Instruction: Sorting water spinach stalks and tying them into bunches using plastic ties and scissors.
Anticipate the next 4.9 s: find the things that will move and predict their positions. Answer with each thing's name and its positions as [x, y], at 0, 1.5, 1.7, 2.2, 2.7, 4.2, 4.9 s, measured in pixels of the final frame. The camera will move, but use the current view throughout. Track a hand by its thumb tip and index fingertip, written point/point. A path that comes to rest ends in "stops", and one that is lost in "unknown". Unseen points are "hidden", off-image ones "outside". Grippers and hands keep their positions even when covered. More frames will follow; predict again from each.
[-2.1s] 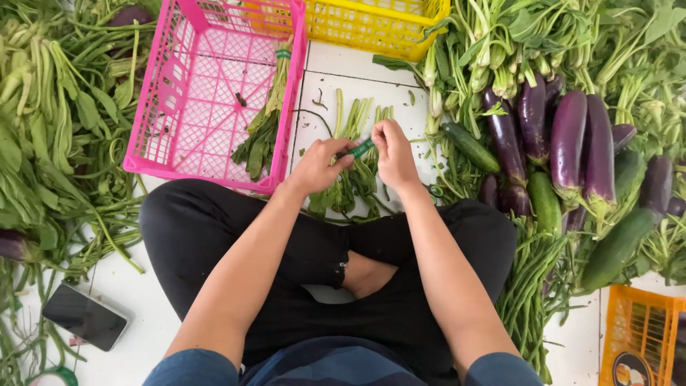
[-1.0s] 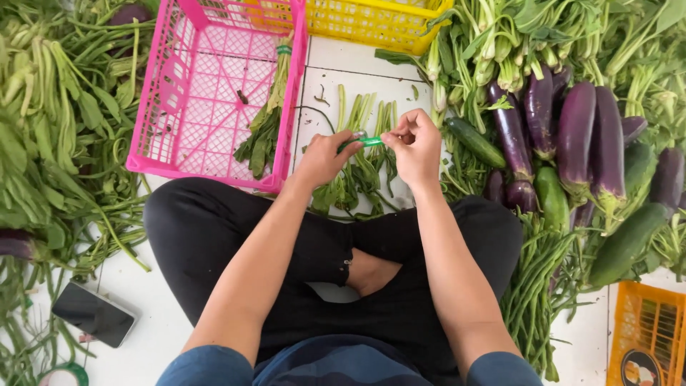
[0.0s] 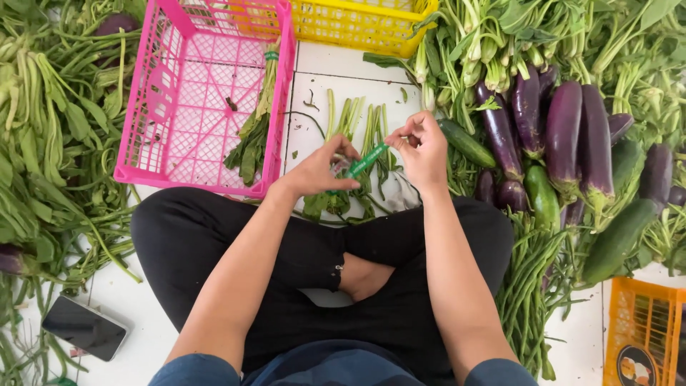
green tape roll: [343, 172] [339, 199] [337, 195] [336, 193] [336, 192] [334, 185] [336, 191]
green printed tape strip: [371, 157] [360, 152] [358, 148] [358, 145] [359, 147] [355, 140] [363, 152]
small green-handled scissors: hidden [429, 170] [426, 172] [392, 190] [385, 189] [425, 164] [431, 162]
left hand: [359, 187]/[349, 159] [363, 196]/[359, 138] [363, 188]/[359, 134] [362, 184]/[358, 131] [360, 181]/[361, 134] [356, 174]/[352, 131] [360, 186]/[361, 139]
right hand: [381, 136]/[402, 133] [436, 190]/[437, 174] [415, 174]/[416, 165] [386, 203]/[387, 179] [378, 203]/[380, 183] [415, 149]/[411, 138] [365, 139]/[366, 133]

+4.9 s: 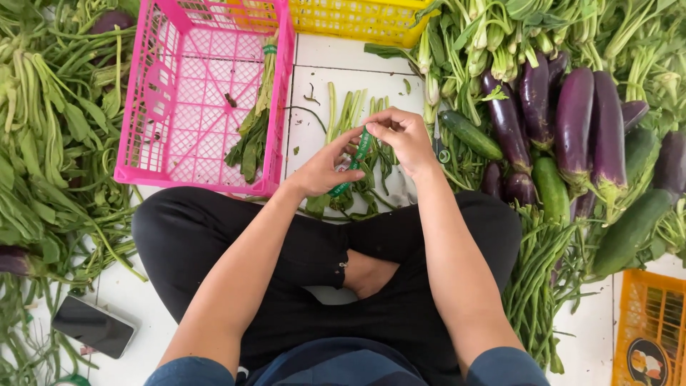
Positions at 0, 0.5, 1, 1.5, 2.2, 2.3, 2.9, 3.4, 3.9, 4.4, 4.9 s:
green tape roll: [339, 182] [340, 184] hidden hidden hidden hidden hidden hidden hidden [296, 187] [296, 187]
green printed tape strip: [364, 142] [365, 141] [426, 93] [418, 102] [421, 117] [420, 118] [414, 109] [337, 107] [328, 108] [409, 71] [405, 102]
left hand: [363, 177]/[362, 128] [365, 180]/[364, 130] [332, 154]/[347, 118] [311, 158]/[319, 146] [325, 145]/[327, 133] [325, 145]/[327, 135] [310, 131]/[325, 122] [272, 112]/[318, 92] [301, 122]/[305, 88] [296, 124]/[300, 82] [297, 116]/[311, 89]
right hand: [366, 128]/[367, 121] [366, 126]/[367, 119] [433, 95]/[433, 86] [405, 116]/[418, 94] [396, 133]/[412, 102] [396, 134]/[411, 104] [401, 130]/[416, 103] [317, 169]/[334, 110] [312, 165]/[344, 104] [387, 103]/[431, 67] [375, 125]/[397, 90]

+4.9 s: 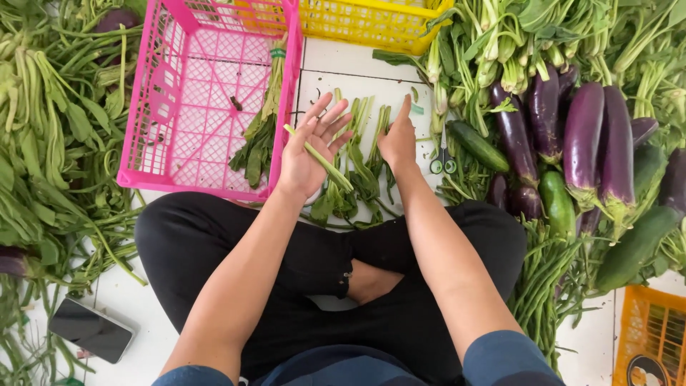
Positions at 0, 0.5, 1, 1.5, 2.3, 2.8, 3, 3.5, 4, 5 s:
green printed tape strip: [417, 108] [404, 104] [413, 92] [357, 106] [417, 80] [404, 112] [407, 115] [423, 80] [356, 102] [400, 92]
bunch of water spinach stalks: [354, 167] [354, 167] [354, 167] [328, 155] stops
left hand: [312, 121]/[328, 94] [313, 122]/[330, 98] [298, 112]/[330, 95] [287, 115]/[339, 100] [309, 117]/[327, 97] [313, 117]/[330, 99] [307, 116]/[329, 99] [305, 116]/[329, 99] [283, 113]/[324, 95] [315, 118]/[326, 99]
right hand: [386, 131]/[410, 96] [380, 131]/[406, 101] [390, 120]/[424, 84] [325, 150]/[351, 108] [393, 106]/[428, 74] [375, 138]/[396, 101] [376, 136]/[400, 102] [391, 111]/[434, 75] [333, 156]/[357, 108] [367, 121]/[392, 89]

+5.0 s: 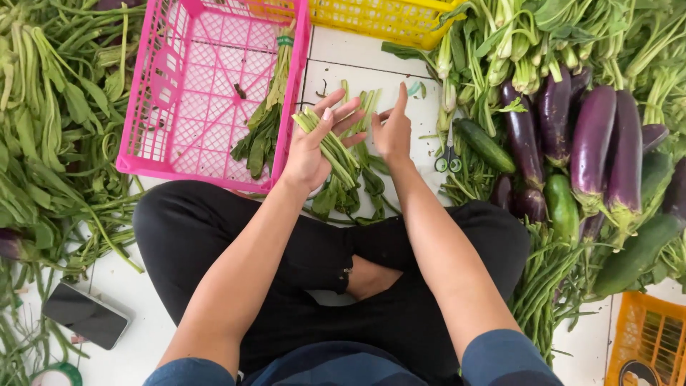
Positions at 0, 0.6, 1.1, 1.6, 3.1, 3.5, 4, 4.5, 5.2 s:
green printed tape strip: [414, 88] [407, 107] [406, 78] [432, 85] [376, 95] [379, 94] [408, 91] [436, 87] [519, 77]
left hand: [327, 111]/[339, 91] [319, 106]/[344, 92] [316, 107]/[342, 95] [323, 114]/[341, 93] [342, 118]/[351, 97] [344, 130]/[351, 98] [344, 132]/[352, 100] [344, 130]/[352, 101] [341, 123]/[354, 105]
right hand: [378, 116]/[405, 85] [371, 127]/[398, 96] [377, 118]/[411, 75] [394, 140]/[437, 83] [357, 109]/[390, 90] [363, 116]/[398, 86] [369, 117]/[401, 80] [374, 110]/[412, 78] [442, 103]/[535, 79]

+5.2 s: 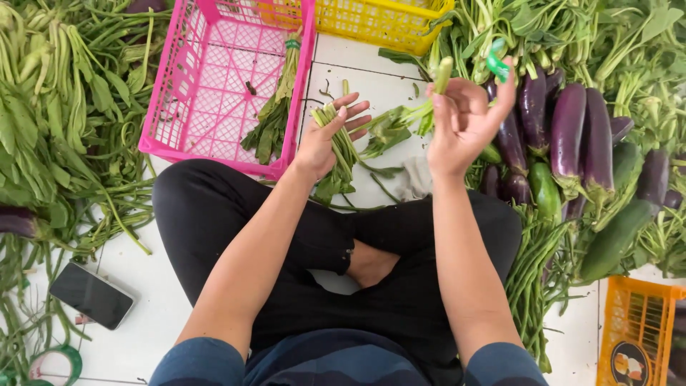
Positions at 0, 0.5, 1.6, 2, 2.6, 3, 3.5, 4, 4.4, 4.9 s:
green printed tape strip: [497, 62] [370, 100] [411, 104] [413, 75] [511, 30] [365, 79] [377, 66] [376, 86] [379, 96] [452, 42]
bunch of water spinach stalks: [342, 147] [341, 145] [343, 138] [341, 140] [343, 137] [345, 136] [343, 136] [333, 139] [332, 138] [336, 134]
left hand: [343, 111]/[354, 96] [337, 107]/[353, 90] [348, 117]/[351, 97] [344, 117]/[356, 95] [343, 109]/[353, 93] [339, 102]/[354, 92] [338, 99]/[348, 92] [328, 106]/[339, 102] [329, 106]/[339, 101] [330, 99]/[344, 96]
right hand: [433, 89]/[510, 62] [351, 133]/[375, 92] [379, 119]/[402, 93] [392, 96]/[420, 69] [462, 74]/[524, 27] [352, 113]/[371, 69] [356, 89]/[387, 56] [364, 80]/[350, 112] [356, 120]/[376, 97] [426, 56]/[462, 33]

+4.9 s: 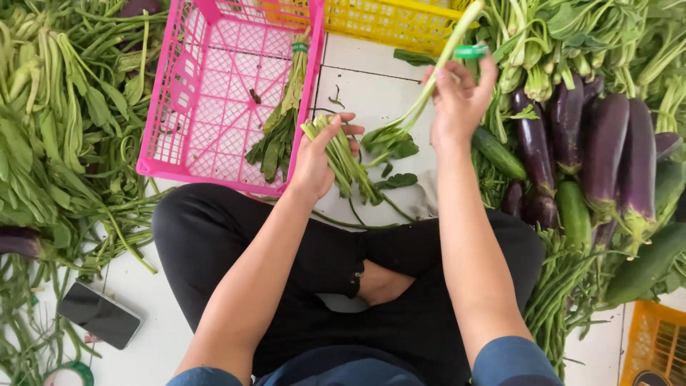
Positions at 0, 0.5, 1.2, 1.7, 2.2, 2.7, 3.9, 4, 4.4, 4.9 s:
green printed tape strip: [469, 51] [460, 98] [402, 101] [379, 111] [396, 105] [390, 111] [383, 118] [379, 118] [372, 116] [394, 90]
bunch of water spinach stalks: [341, 157] [351, 147] [345, 138] [346, 139] [354, 147] [357, 153] [370, 164] [368, 165] [372, 161] [384, 153]
left hand: [335, 120]/[349, 116] [339, 109]/[351, 108] [320, 103]/[342, 106] [352, 119]/[350, 113] [375, 137]/[367, 108] [387, 161]/[386, 134] [389, 176]/[382, 173] [388, 177]/[383, 172] [390, 168]/[388, 166] [403, 171]/[402, 144]
right hand: [440, 67]/[481, 41] [436, 124]/[471, 84] [369, 149]/[405, 104] [357, 157]/[386, 108] [379, 138]/[401, 98] [370, 149]/[395, 105] [379, 148]/[383, 109] [381, 148]/[383, 109] [353, 167]/[371, 108] [362, 158]/[397, 82]

